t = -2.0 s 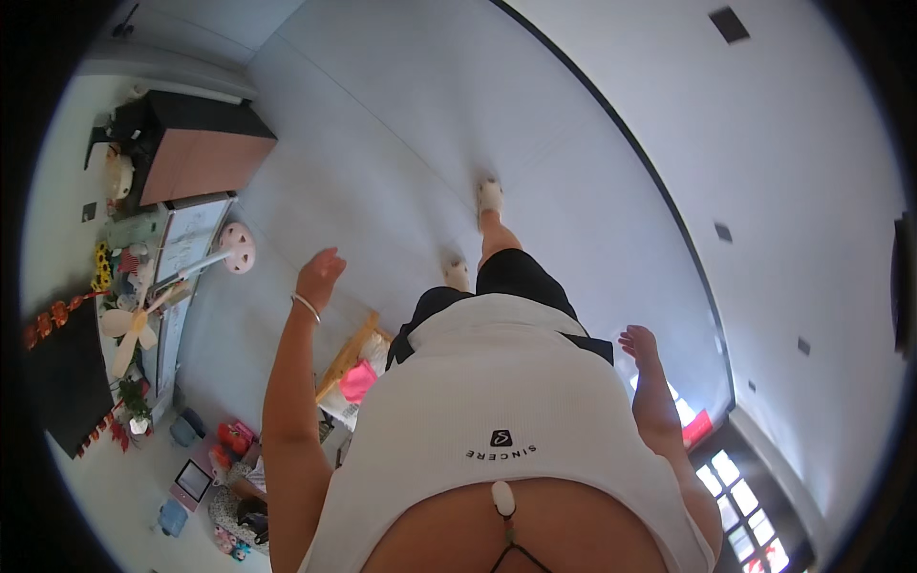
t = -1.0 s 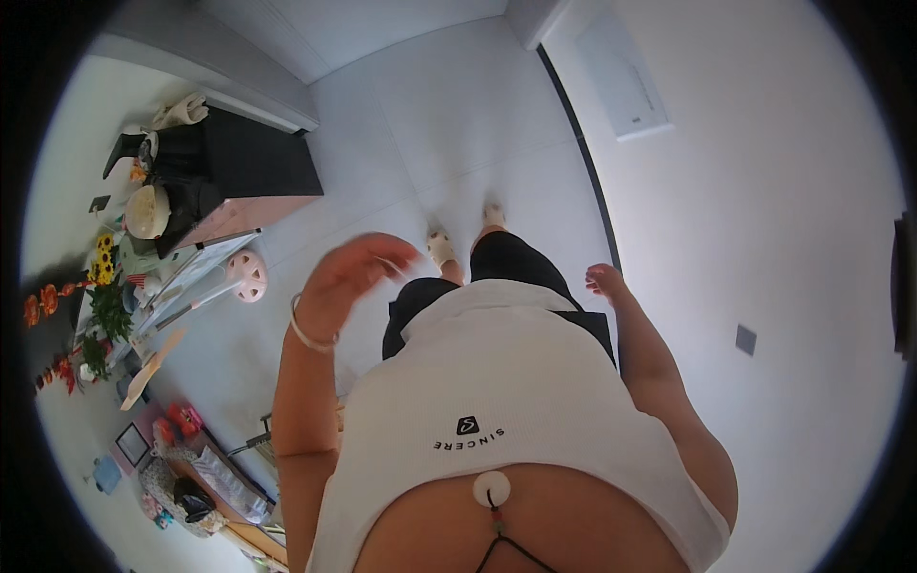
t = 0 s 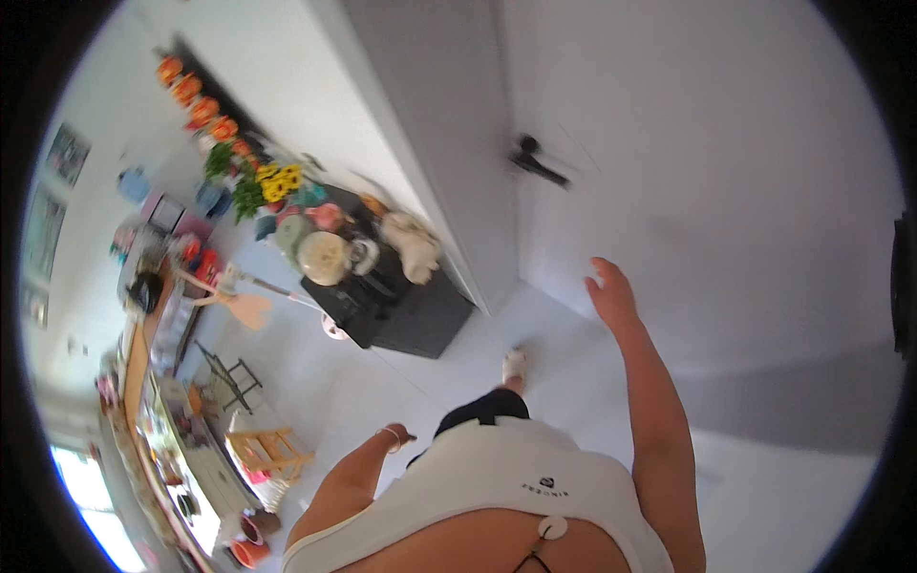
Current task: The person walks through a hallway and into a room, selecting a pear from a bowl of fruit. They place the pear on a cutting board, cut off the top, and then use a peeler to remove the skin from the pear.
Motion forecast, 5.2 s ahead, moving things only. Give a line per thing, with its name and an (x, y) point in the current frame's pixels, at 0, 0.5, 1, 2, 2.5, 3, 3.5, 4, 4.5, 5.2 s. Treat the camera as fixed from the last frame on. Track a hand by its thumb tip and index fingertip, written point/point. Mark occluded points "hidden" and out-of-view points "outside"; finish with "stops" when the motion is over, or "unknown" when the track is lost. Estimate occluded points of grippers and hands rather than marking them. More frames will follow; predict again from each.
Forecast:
gray door with black lever handle: (688, 179) (634, 90) (644, 72) (798, 115) (824, 152) (827, 200) (807, 213) (860, 194) (857, 182) (845, 202)
gray door with black lever handle: hidden hidden hidden (424, 4) (424, 4) (424, 4) (384, 13) outside outside (397, 5)
left hand: (417, 435)/(402, 437) (481, 323)/(473, 325) (514, 376)/(506, 391) (582, 206)/(572, 209) (621, 196)/(609, 202) (596, 82)/(580, 68) (570, 32)/(558, 31) (586, 19)/(573, 21) (566, 19)/(554, 23) (513, 21)/(506, 21)
right hand: (587, 280)/(594, 261) (556, 188)/(558, 172) (571, 146)/(573, 132) (706, 111)/(710, 107) (756, 129)/(760, 127) (803, 169)/(806, 169) (823, 190)/(824, 190) (801, 159)/(802, 159) (777, 145)/(778, 146) (775, 163)/(777, 164)

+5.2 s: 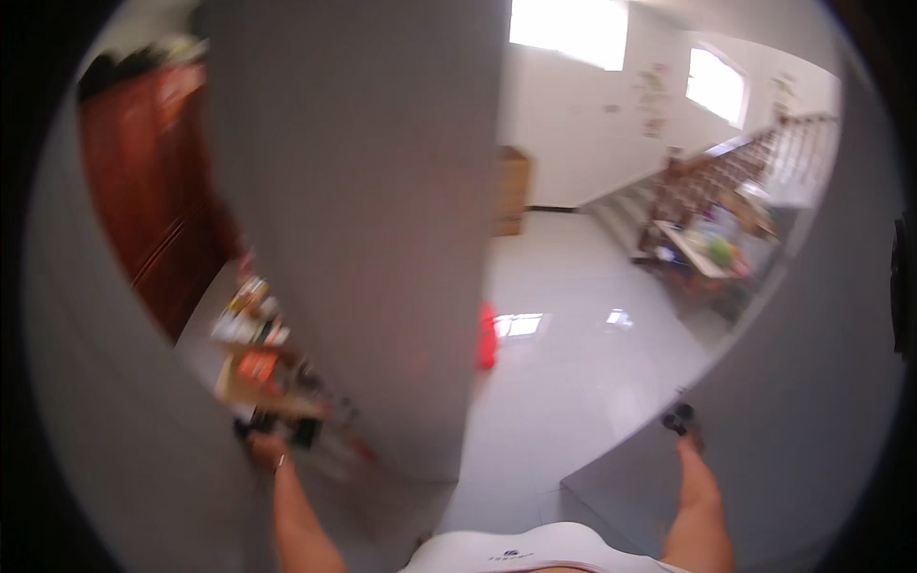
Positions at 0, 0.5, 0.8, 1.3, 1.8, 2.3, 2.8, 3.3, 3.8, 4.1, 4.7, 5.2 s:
gray door with black lever handle: (781, 423) (730, 416) (722, 415) (730, 418) (727, 415) (729, 423) (724, 425) (727, 429) (737, 425) (739, 426) (708, 436) hidden
gray door with black lever handle: (129, 408) (108, 506) (111, 521) hidden hidden hidden hidden hidden hidden hidden hidden hidden
left hand: (264, 433)/(256, 434) (231, 457)/(217, 458) (208, 467)/(199, 467) (180, 480)/(177, 483) (158, 496)/(172, 501) (156, 490)/(170, 493) (160, 491)/(170, 492) stops
right hand: (685, 438)/(686, 434) (704, 446)/(717, 440) (699, 453)/(717, 445) (693, 464)/(720, 451) (686, 453)/(720, 436) (688, 464)/(719, 456) (687, 465)/(715, 457) (685, 469)/(712, 462) (687, 465)/(711, 461) (689, 467)/(712, 463) (690, 465)/(708, 460) (678, 455)/(693, 450)

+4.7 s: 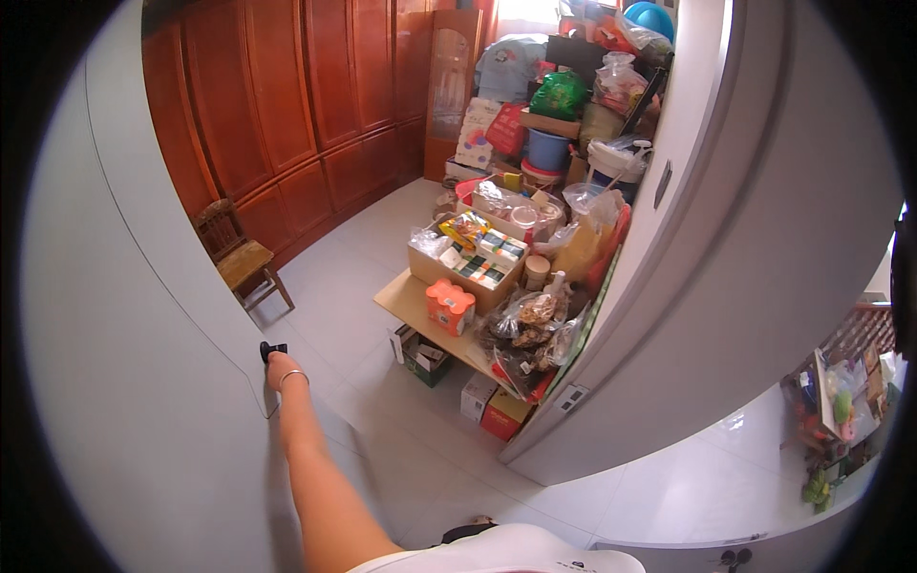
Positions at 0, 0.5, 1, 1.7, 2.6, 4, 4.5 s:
gray door with black lever handle: (745, 556) hidden hidden (717, 557) outside hidden hidden
gray door with black lever handle: (143, 344) (115, 337) (104, 324) (123, 328) (152, 278) (455, 329) hidden
left hand: (269, 355)/(275, 362) (274, 357)/(276, 362) (277, 355)/(280, 361) (283, 354)/(292, 363) (368, 358)/(361, 361) (509, 384)/(503, 370) (651, 399)/(652, 393)
right hand: (718, 572)/outside (719, 557)/(729, 561) (720, 552)/(730, 553) (728, 568)/(739, 565) (733, 565)/(747, 556) (782, 507)/(802, 496) (775, 505)/(795, 502)

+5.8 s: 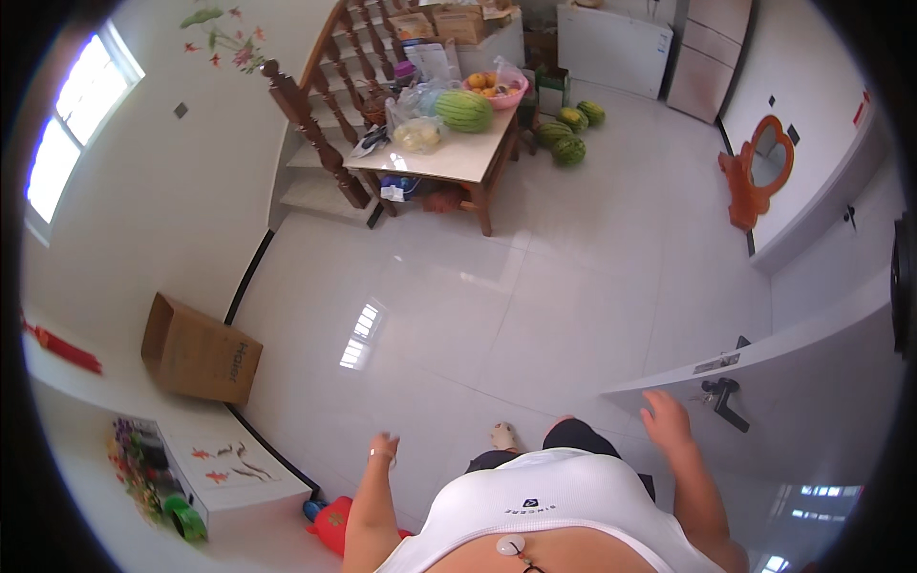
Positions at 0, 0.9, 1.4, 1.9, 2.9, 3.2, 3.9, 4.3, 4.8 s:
left hand: (402, 439)/(392, 438) (407, 348)/(401, 354) (454, 172)/(446, 175) (423, 130)/(420, 132) (442, 145)/(425, 147) (435, 150)/(425, 154) (444, 151)/(428, 158) (444, 145)/(427, 143) (465, 149)/(460, 150)
right hand: (647, 415)/(650, 395) (647, 399)/(650, 404) (657, 272)/(655, 279) (649, 172)/(650, 178) (620, 109)/(621, 114) (606, 101)/(607, 106) (598, 101)/(599, 106) (595, 105)/(596, 109) (583, 113)/(584, 118)

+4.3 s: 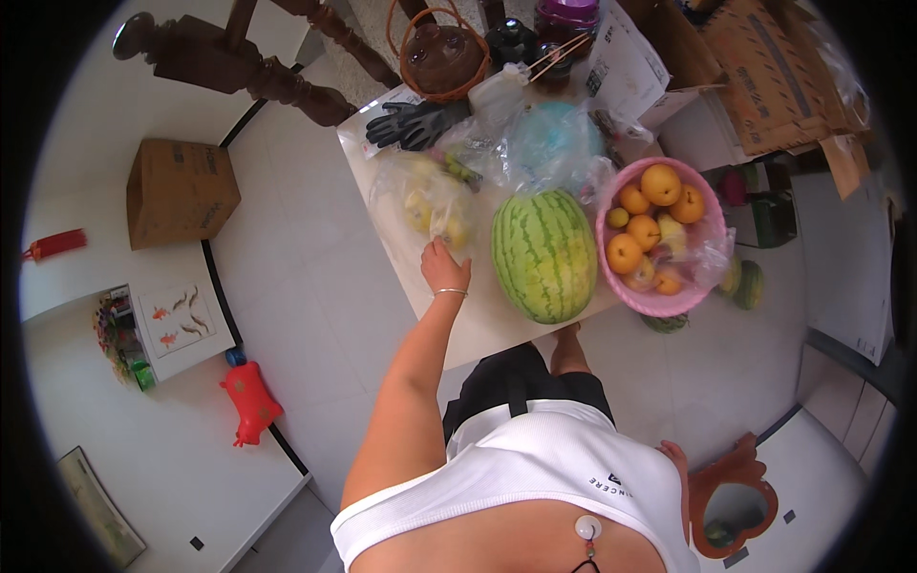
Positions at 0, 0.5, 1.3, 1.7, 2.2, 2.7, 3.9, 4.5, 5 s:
small crumpled clear plastic bag: (702, 258) (702, 258) (702, 258) (694, 245) (687, 247) (662, 259) (672, 260) (663, 262) (663, 274)
left hand: (465, 257)/(439, 239) (486, 294)/(482, 284) (468, 340)/(459, 326) (472, 343)/(463, 331) (478, 344)/(469, 332) stops
right hand: (663, 447)/(662, 442) (652, 423)/(652, 418) (652, 356)/(655, 342) (684, 283)/(693, 264) (678, 278)/(689, 263) (626, 285)/(620, 286) (663, 277)/(685, 260) (645, 277)/(656, 271) (636, 280)/(632, 276)

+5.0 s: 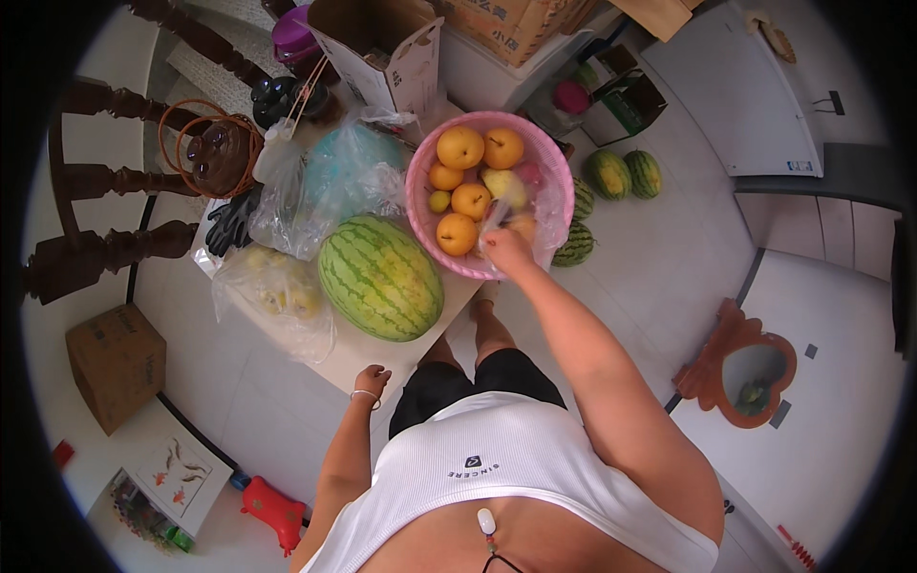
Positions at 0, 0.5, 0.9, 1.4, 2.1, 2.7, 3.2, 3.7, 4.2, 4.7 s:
small crumpled clear plastic bag: (519, 226) (525, 237) (526, 247) (522, 278) (531, 273) (477, 225) (506, 212) stops
large yellow pear with brown top: (503, 185) (503, 185) (503, 185) (499, 183) (500, 186) (527, 201) (468, 301) (517, 431) (584, 533) (600, 547)
left hand: (389, 372)/(382, 370) (456, 356)/(446, 330) (502, 299)/(510, 280) (506, 308)/(513, 302) (517, 307)/(524, 298) (460, 232)/(450, 209) (466, 307)/(451, 248) (499, 422)/(526, 349) (558, 530)/(599, 485) (586, 542)/(606, 516)
right hand: (489, 249)/(484, 247) (497, 283)/(495, 282) (511, 279)/(511, 275) (504, 195)/(511, 177) (498, 206)/(515, 177) (554, 200)/(518, 184) (506, 301)/(474, 250) (498, 427)/(553, 370) (618, 486)/(634, 473) (507, 509)/(506, 507)

